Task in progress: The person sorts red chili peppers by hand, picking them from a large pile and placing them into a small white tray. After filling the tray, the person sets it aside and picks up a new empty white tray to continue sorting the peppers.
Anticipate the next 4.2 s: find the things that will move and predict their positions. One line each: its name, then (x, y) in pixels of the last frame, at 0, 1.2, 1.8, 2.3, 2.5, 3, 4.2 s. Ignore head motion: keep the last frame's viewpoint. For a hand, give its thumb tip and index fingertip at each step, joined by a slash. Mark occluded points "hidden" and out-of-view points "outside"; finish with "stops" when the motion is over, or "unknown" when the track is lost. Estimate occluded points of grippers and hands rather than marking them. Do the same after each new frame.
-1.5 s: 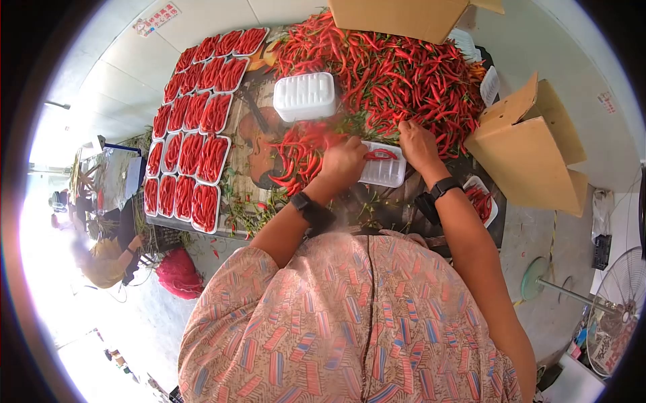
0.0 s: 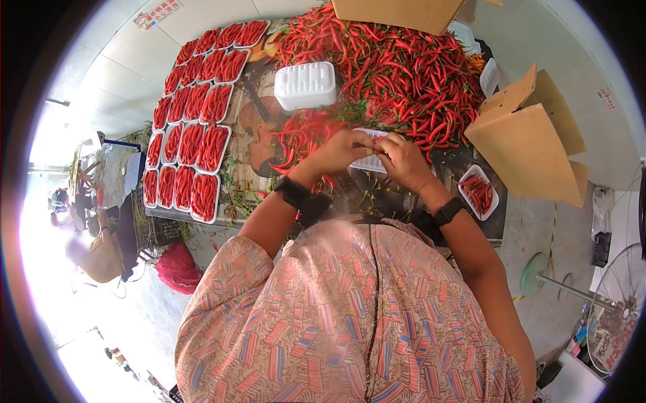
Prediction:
red chili pepper: hidden hidden hidden hidden (411, 134) (411, 131) (402, 123)
left hand: (371, 152)/(372, 151) (372, 154)/(371, 151) (365, 149)/(365, 146) (357, 146)/(356, 134) (355, 147)/(354, 133) (355, 146)/(356, 136) (398, 125)/(397, 124)
right hand: (380, 154)/(378, 145) (393, 158)/(394, 155) (388, 159)/(390, 152) (392, 152)/(394, 145) (420, 143)/(420, 136) (419, 133)/(419, 124) (410, 125)/(408, 119)

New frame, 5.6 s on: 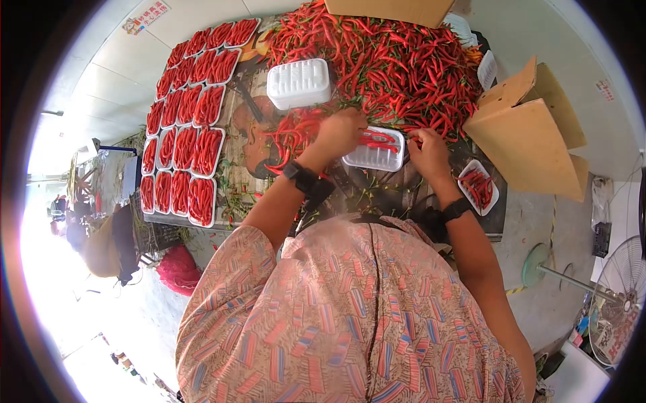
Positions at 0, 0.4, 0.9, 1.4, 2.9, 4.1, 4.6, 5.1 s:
red chili pepper: hidden hidden (406, 127) (408, 119) (378, 148) (380, 151) (379, 147) (385, 144)
left hand: (359, 129)/(360, 131) (357, 132)/(360, 132) (356, 131)/(357, 133) (358, 130)/(356, 133) (365, 158)/(360, 151) (352, 146)/(350, 137) (351, 144)/(349, 138) (355, 137)/(353, 133)
right hand: (410, 140)/(412, 134) (414, 141)/(414, 137) (414, 132)/(412, 127) (407, 130)/(405, 124) (390, 137)/(393, 135) (392, 158)/(393, 152) (396, 154)/(401, 145) (430, 135)/(436, 131)

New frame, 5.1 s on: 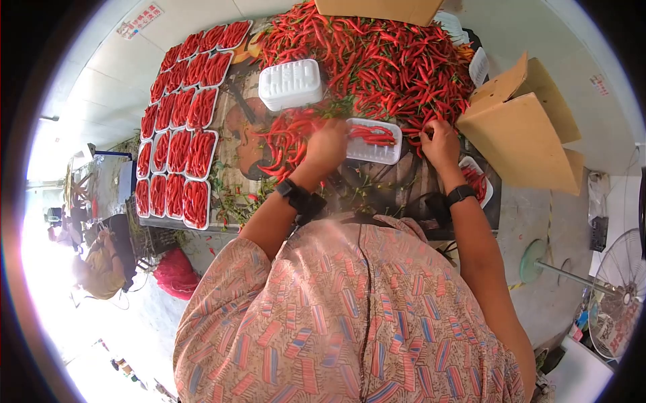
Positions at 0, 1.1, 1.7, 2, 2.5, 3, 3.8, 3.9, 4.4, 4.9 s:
red chili pepper: (426, 130) (374, 137) (373, 146) (354, 147) (366, 146) (368, 146) (373, 144) stops
left hand: (346, 136)/(345, 132) (372, 139)/(372, 134) (373, 156)/(375, 149) (356, 143)/(359, 131) (355, 140)/(359, 138) (340, 142)/(339, 147) (359, 156)/(361, 148) (360, 155)/(363, 148) (358, 145)/(356, 142) (358, 143)/(357, 139)
right hand: (422, 133)/(428, 129) (379, 148)/(380, 143) (379, 145)/(383, 142) (398, 178)/(400, 171) (375, 154)/(375, 145) (382, 150)/(383, 146) (377, 153)/(377, 148) (376, 152)/(376, 147) (413, 144)/(415, 140) (413, 131)/(412, 124)

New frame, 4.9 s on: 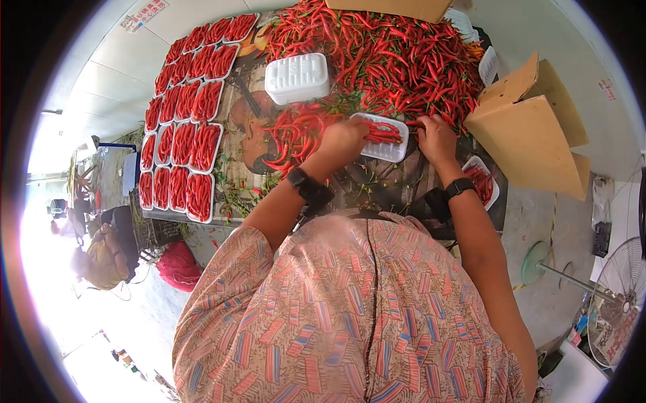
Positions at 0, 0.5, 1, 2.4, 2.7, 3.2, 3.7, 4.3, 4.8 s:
red chili pepper: (415, 124) (422, 127) (392, 137) (385, 151) (381, 150) (380, 147) stops
left hand: (365, 139)/(364, 135) (364, 138)/(361, 136) (381, 138)/(382, 132) (376, 160)/(376, 152) (373, 158)/(367, 158) (364, 144)/(361, 143) (368, 146)/(362, 144) (351, 139)/(347, 137) (367, 138)/(364, 134)
right hand: (421, 129)/(420, 121) (422, 126)/(424, 120) (401, 141)/(401, 131) (391, 140)/(393, 136) (390, 153)/(390, 149) (395, 153)/(395, 149) (394, 149)/(396, 144) (431, 140)/(434, 137) (438, 120)/(439, 120)

